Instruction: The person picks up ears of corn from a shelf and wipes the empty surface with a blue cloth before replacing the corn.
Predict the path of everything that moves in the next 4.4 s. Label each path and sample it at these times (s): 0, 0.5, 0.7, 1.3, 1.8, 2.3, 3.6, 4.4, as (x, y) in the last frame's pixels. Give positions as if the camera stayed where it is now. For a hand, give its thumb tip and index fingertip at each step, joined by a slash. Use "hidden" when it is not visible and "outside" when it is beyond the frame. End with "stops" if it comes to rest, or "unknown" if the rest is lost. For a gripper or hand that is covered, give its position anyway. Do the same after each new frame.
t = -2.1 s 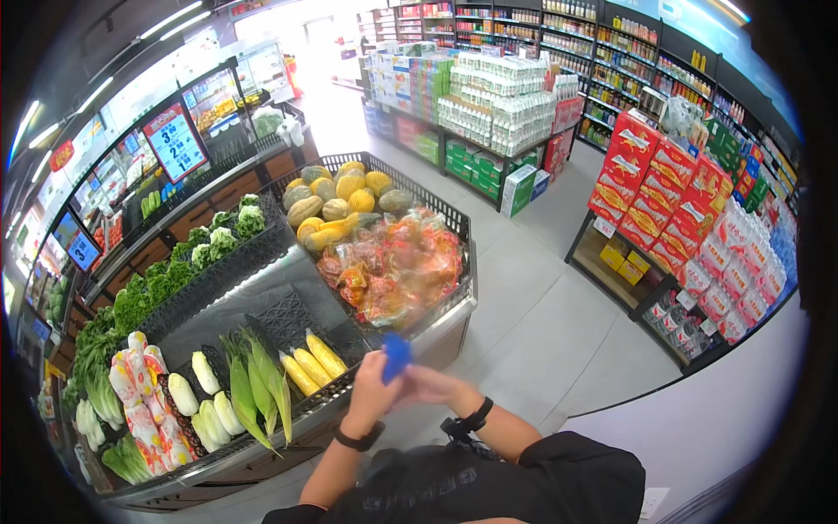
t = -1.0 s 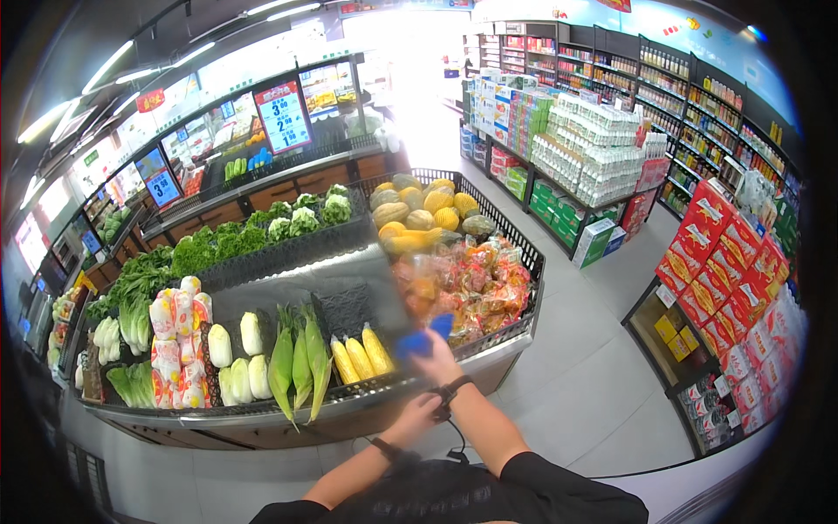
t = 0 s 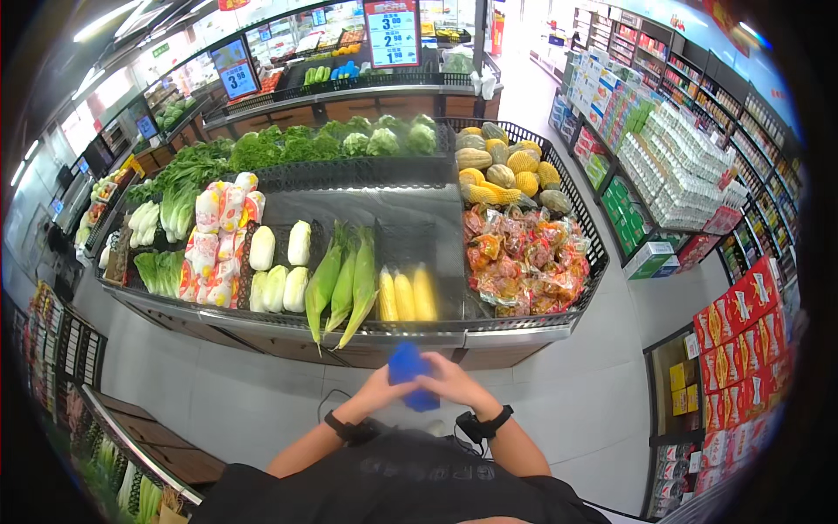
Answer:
blue cloth: (411, 375) (364, 366) (340, 356) (306, 362) (363, 369) (400, 365) (372, 352) (369, 358)
left hand: (417, 383)/(415, 365) (360, 382)/(364, 361) (337, 367)/(340, 349) (315, 379)/(320, 347) (349, 366)/(350, 359) (371, 355)/(376, 349) (350, 346)/(366, 340) (351, 370)/(356, 343)
right hand: (418, 378)/(421, 355) (377, 382)/(382, 365) (359, 360)/(360, 347) (315, 363)/(312, 354) (383, 386)/(377, 366) (431, 365)/(425, 359) (398, 346)/(397, 333) (393, 360)/(398, 336)

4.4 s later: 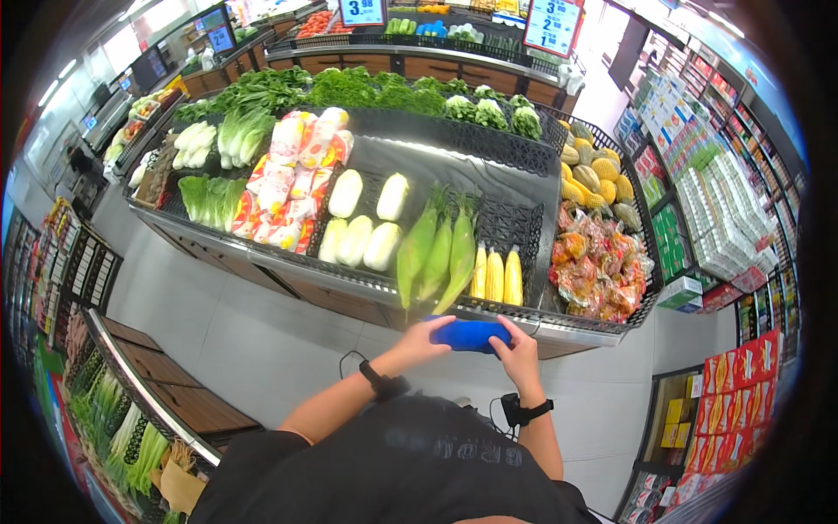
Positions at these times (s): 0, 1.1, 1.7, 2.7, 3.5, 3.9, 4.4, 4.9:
blue cloth: (469, 335) hidden (409, 307) (406, 309) (502, 266) (435, 264) (405, 256) (389, 240)
left hand: (448, 345)/(457, 317) (205, 336)/(160, 357) (380, 286)/(389, 268) (408, 308)/(419, 301) (441, 280)/(443, 280) (457, 273)/(462, 267) (406, 245)/(423, 234) (381, 254)/(401, 244)
right hand: (492, 341)/(502, 317) (409, 327)/(417, 318) (413, 303)/(424, 297) (422, 311)/(430, 298) (509, 269)/(509, 251) (471, 258)/(467, 237) (436, 264)/(449, 238) (415, 261)/(409, 244)

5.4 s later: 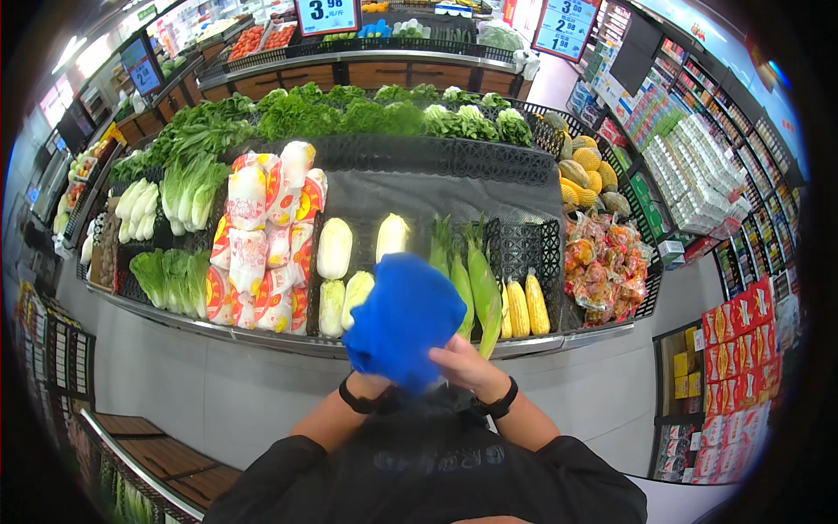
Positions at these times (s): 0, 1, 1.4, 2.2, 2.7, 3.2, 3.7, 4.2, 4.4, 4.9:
blue cloth: (403, 321) (346, 357) (346, 356) (348, 359) (347, 362) (346, 364) (346, 362) (348, 366) (342, 371) (345, 363)
ear of corn in green husk: (483, 288) (485, 290) (484, 284) (535, 275) (528, 283) (524, 282) (516, 281) (514, 289) stops
ear of corn in green husk: (461, 288) (461, 288) (461, 288) (461, 288) (461, 288) (461, 288) (461, 288) (462, 291) (464, 292) (505, 274)
left hand: (407, 321)/(426, 309) (317, 349)/(343, 340) (314, 349)/(338, 342) (319, 347)/(345, 340) unknown
right hand: (432, 349)/(416, 326) (480, 325)/(505, 320) (481, 323)/(506, 302) (530, 314)/(543, 296) (526, 313)/(541, 297) (520, 315)/(536, 299) (512, 312)/(535, 294) (456, 306)/(480, 300) (462, 303)/(470, 302) (507, 299)/(514, 287)

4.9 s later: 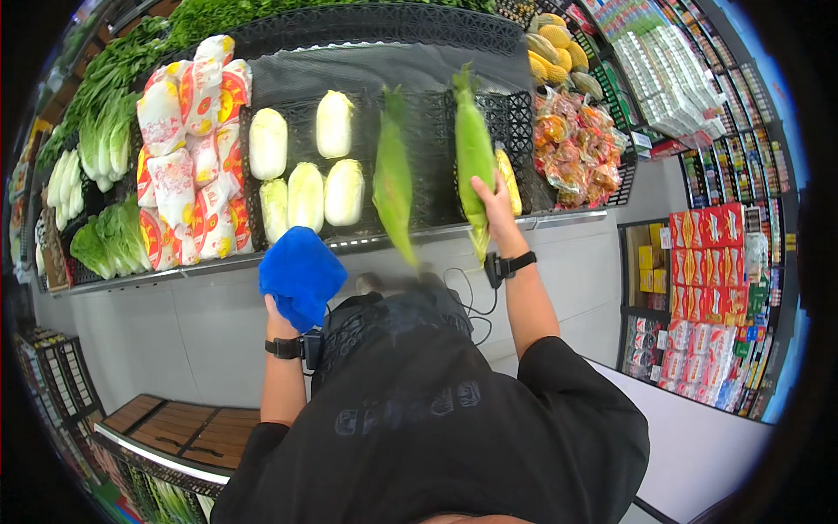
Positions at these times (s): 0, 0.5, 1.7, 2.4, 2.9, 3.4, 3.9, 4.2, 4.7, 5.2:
blue cloth: (301, 275) (308, 272) (359, 270) (270, 291) (268, 284) (269, 279) (281, 271) (307, 267) (366, 245) (391, 247)
ear of corn in green husk: (474, 151) (503, 155) (508, 171) stops
large ear of corn in green husk: (393, 181) (393, 181) (393, 181) (393, 173) (398, 171) (402, 160) (482, 144) (516, 148) (513, 138) (525, 154)
left hand: (267, 277)/(293, 256) (278, 267)/(302, 249) (340, 257)/(353, 241) (241, 283)/(266, 263) (239, 275)/(264, 260) (240, 272)/(265, 260) (256, 262)/(281, 247) (282, 255)/(309, 242) (340, 233)/(364, 222) (374, 224)/(394, 216)
right hand: (475, 178)/(482, 165) (500, 175)/(515, 163) (459, 240)/(467, 238) (391, 239)/(413, 190) (400, 230)/(422, 183) (402, 209)/(432, 173) (473, 195)/(512, 163) (515, 187)/(543, 161) (509, 169)/(530, 149) (510, 191)/(518, 168)

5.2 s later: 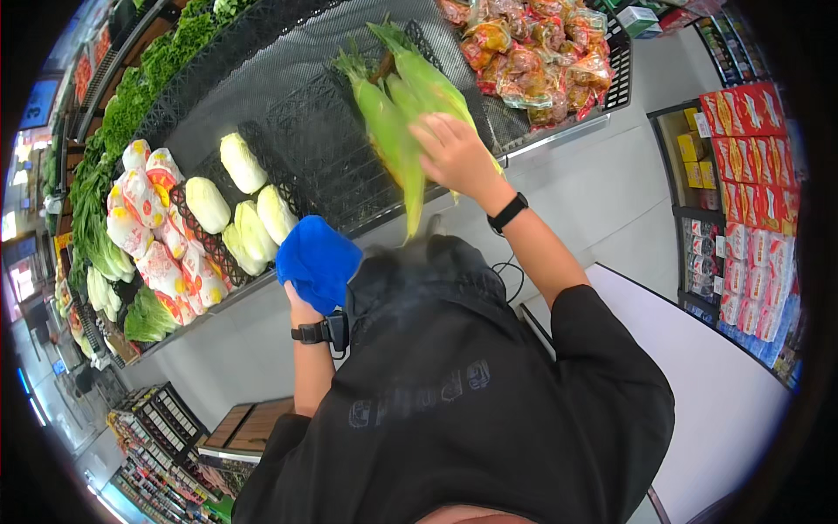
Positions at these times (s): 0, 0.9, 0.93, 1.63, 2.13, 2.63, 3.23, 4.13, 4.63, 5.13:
blue cloth: (318, 262) (260, 294) (258, 294) (251, 283) (261, 269) (250, 286) (250, 285) (244, 273) (262, 243) (263, 211)
black plastic lattice divider: (330, 155) (341, 149) (344, 147) (329, 113) (320, 101) (314, 115) (317, 117) (322, 122) (320, 116) (276, 124)
left hand: (293, 250)/(314, 230) (236, 293)/(255, 272) (234, 293)/(253, 272) (227, 284)/(248, 265) (235, 275)/(255, 258) (226, 289)/(246, 267) (226, 287)/(246, 269) (237, 255)/(249, 251) (265, 212)/(267, 229) (261, 173)/(273, 175)
right hand: (425, 154)/(418, 126) (396, 153)/(406, 137) (398, 150)/(409, 137) (395, 116)/(407, 115) (390, 149)/(397, 140) (374, 169)/(379, 167) (382, 166)/(388, 141) (381, 166)/(386, 147) (385, 144)/(393, 125) (346, 123)/(352, 105)

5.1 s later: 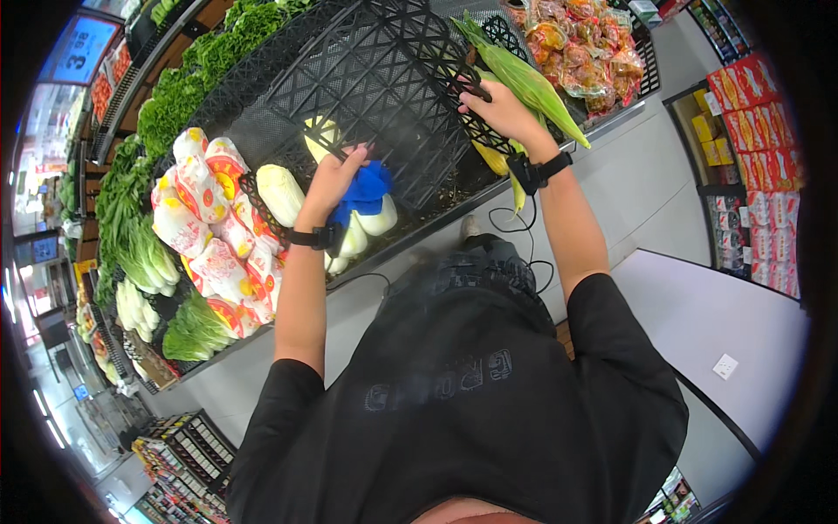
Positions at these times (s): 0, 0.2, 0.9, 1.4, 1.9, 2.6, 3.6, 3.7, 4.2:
blue cloth: (363, 191) (373, 192) (380, 197) (371, 199) (381, 214) (386, 219) (373, 225) (370, 227) (392, 222)
black plastic lattice divider: (386, 98) (384, 92) (348, 108) (330, 118) (333, 128) (335, 131) (338, 135) (336, 136) (385, 111)
left hand: (364, 150)/(372, 155) (369, 156)/(376, 153) (359, 162)/(366, 150) (346, 170)/(352, 160) (356, 184)/(356, 172) (361, 192)/(364, 181) (343, 196)/(348, 184) (340, 196)/(346, 183) (361, 182)/(378, 167)
right hand: (461, 99)/(458, 86) (481, 100)/(459, 66) (432, 160)/(435, 151) (456, 150)/(452, 146) (376, 136)/(377, 128) (387, 137)/(388, 130) (451, 111)/(446, 112) (455, 116)/(449, 118) (390, 126)/(363, 123)

